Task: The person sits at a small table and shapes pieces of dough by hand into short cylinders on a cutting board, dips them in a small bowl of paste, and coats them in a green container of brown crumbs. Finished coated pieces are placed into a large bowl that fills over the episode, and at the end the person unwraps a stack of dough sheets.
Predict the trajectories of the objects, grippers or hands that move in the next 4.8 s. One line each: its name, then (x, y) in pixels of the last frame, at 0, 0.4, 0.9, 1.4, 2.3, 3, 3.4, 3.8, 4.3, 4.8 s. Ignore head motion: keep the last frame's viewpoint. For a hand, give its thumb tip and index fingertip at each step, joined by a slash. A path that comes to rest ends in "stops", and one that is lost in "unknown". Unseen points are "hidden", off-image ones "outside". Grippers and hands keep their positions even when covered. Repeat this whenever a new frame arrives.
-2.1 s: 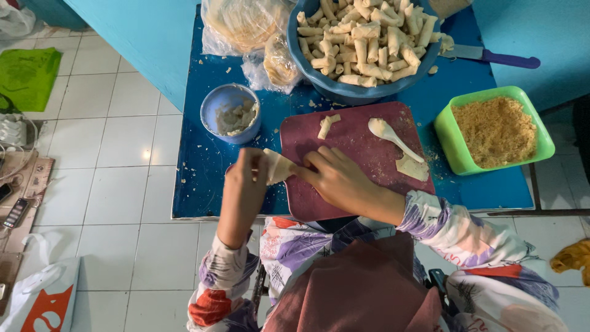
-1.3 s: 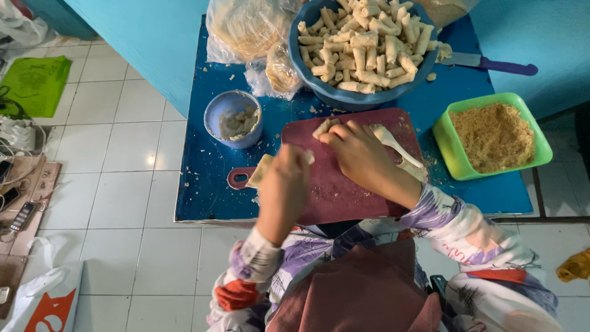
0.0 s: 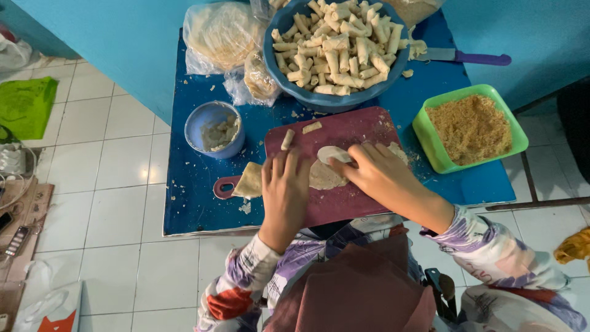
white plastic spoon: (339, 156) (335, 148) (359, 133) (364, 140) stops
thin dough wrapper: (325, 175) (325, 175) (325, 175) (325, 175) (325, 175) (325, 175) (325, 175) (325, 175) (332, 173) (339, 174)
left hand: (306, 171)/(309, 155) (309, 181)/(305, 169) (313, 183)/(304, 177) (307, 175)/(301, 173) (309, 177)/(304, 171) (329, 181)/(312, 165) (332, 184)/(313, 165) (330, 182)/(313, 164) (318, 181)/(311, 170) (326, 178)/(323, 165)
right hand: (354, 171)/(330, 156) (353, 164)/(344, 152) (373, 153)/(368, 146) (435, 129)/(431, 123) (458, 130)/(457, 125) (361, 152)/(365, 151) (335, 183)/(330, 171) (339, 181)/(339, 171) (341, 175)/(345, 166) (352, 175)/(357, 169)

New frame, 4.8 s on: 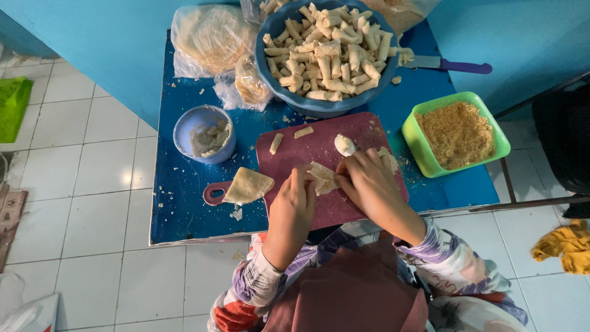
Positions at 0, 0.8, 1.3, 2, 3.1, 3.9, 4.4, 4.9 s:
small stack of dough wrappers: (248, 186) (248, 186) (248, 186) (248, 186) (248, 186) (248, 186) (258, 181) (260, 186)
thin dough wrapper: (323, 179) (320, 178) (318, 178) (316, 172) (317, 167) (311, 160) (291, 134) (291, 134)
left hand: (312, 183)/(308, 170) (318, 187)/(316, 173) (320, 197)/(314, 179) (314, 182)/(312, 177) (313, 178)/(314, 161) (286, 178)/(288, 155) (275, 190)/(267, 180) (248, 177)/(244, 174)
right hand: (338, 179)/(342, 174) (330, 179)/(333, 172) (331, 194)/(322, 182) (323, 181)/(323, 175) (327, 179)/(321, 168) (325, 168)/(315, 149) (301, 171)/(291, 163) (294, 193)/(277, 183)

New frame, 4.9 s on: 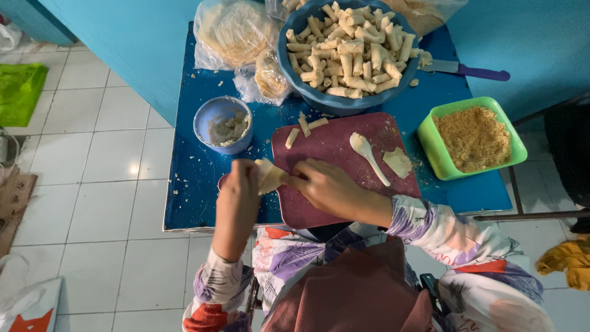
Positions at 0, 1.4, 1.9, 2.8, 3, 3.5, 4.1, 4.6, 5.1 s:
white plastic spoon: (368, 155) (344, 158) (350, 152) (362, 145) stops
left hand: (255, 169)/(251, 166) (337, 204)/(346, 180) (337, 204)/(345, 181) (319, 191)/(319, 174) (307, 180)/(298, 169) (304, 175)/(300, 176) (310, 181)/(305, 177) (322, 185)/(308, 175) (323, 188)/(307, 174)
right hand: (300, 187)/(283, 177) (359, 176)/(340, 160) (363, 168)/(348, 153) (370, 173)/(364, 164) (390, 170)/(389, 169) (443, 147)/(448, 144) (453, 131)/(454, 137) (327, 176)/(327, 170) (336, 178)/(335, 172)

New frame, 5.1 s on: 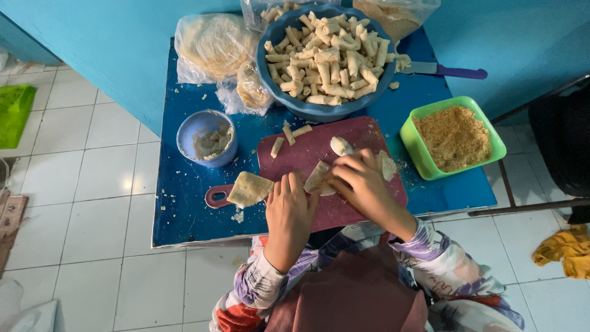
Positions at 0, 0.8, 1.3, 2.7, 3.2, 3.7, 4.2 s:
thin dough wrapper: (319, 180) (326, 178) (323, 178) (322, 171) (321, 168) (321, 167) (323, 174)
left hand: (317, 192)/(300, 180) (320, 185)/(317, 180) (319, 187)/(314, 176) (317, 176)/(316, 170) (318, 178)/(316, 172) (319, 182)/(318, 170) (311, 188)/(315, 173)
right hand: (329, 182)/(328, 176) (340, 180)/(344, 172) (334, 185)/(327, 178) (328, 178)/(329, 166) (330, 181)/(327, 169) (329, 181)/(321, 162) (333, 185)/(329, 173)

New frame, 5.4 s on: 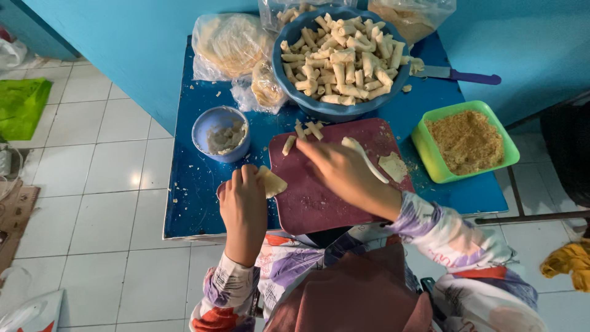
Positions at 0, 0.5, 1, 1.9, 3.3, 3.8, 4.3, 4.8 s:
white plastic spoon: (362, 156) (362, 156) (362, 156) (362, 156) (362, 156) (359, 154) (348, 164) (345, 153)
small stack of dough wrappers: (270, 183) (294, 177) (300, 177) (300, 182) (271, 190) (263, 192) stops
thin dough wrapper: hidden hidden hidden hidden (360, 154) (338, 181) (331, 184) (331, 184)
left hand: (261, 177)/(254, 171) (281, 181)/(286, 164) (300, 188)/(291, 165) (303, 189)/(289, 168) (256, 187)/(244, 177) (327, 205)/(332, 188) (325, 213)/(338, 190) (325, 212)/(337, 190)
right hand: (318, 161)/(304, 142) (298, 196)/(303, 176) (311, 182)/(307, 177) (309, 180)/(303, 176) (361, 149)/(365, 144) (362, 168)/(368, 153) (364, 173)/(345, 167) (359, 165)/(349, 156)

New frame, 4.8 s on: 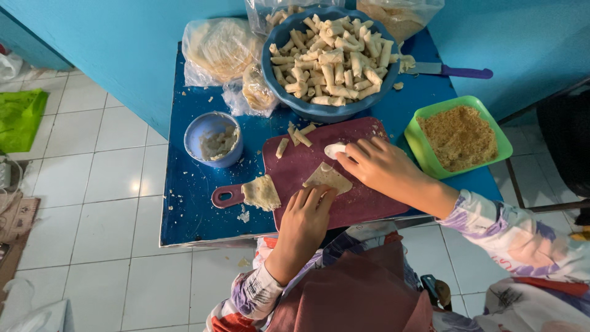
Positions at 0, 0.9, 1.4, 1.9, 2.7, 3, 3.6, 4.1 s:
white plastic spoon: (338, 150) (350, 157) stops
left hand: (323, 211)/(334, 189) (321, 207)/(329, 188) (311, 193)/(301, 186) (312, 194)/(298, 186) (320, 198)/(299, 186) (324, 197)/(302, 189) (313, 196)/(301, 190) (311, 188)/(305, 183)
right hand: (355, 162)/(345, 153) (373, 181)/(369, 175) (442, 156)/(449, 156) (447, 143)/(448, 143) (327, 197)/(323, 185) (331, 194)/(326, 185) (346, 191)/(351, 183) (337, 188)/(343, 182)

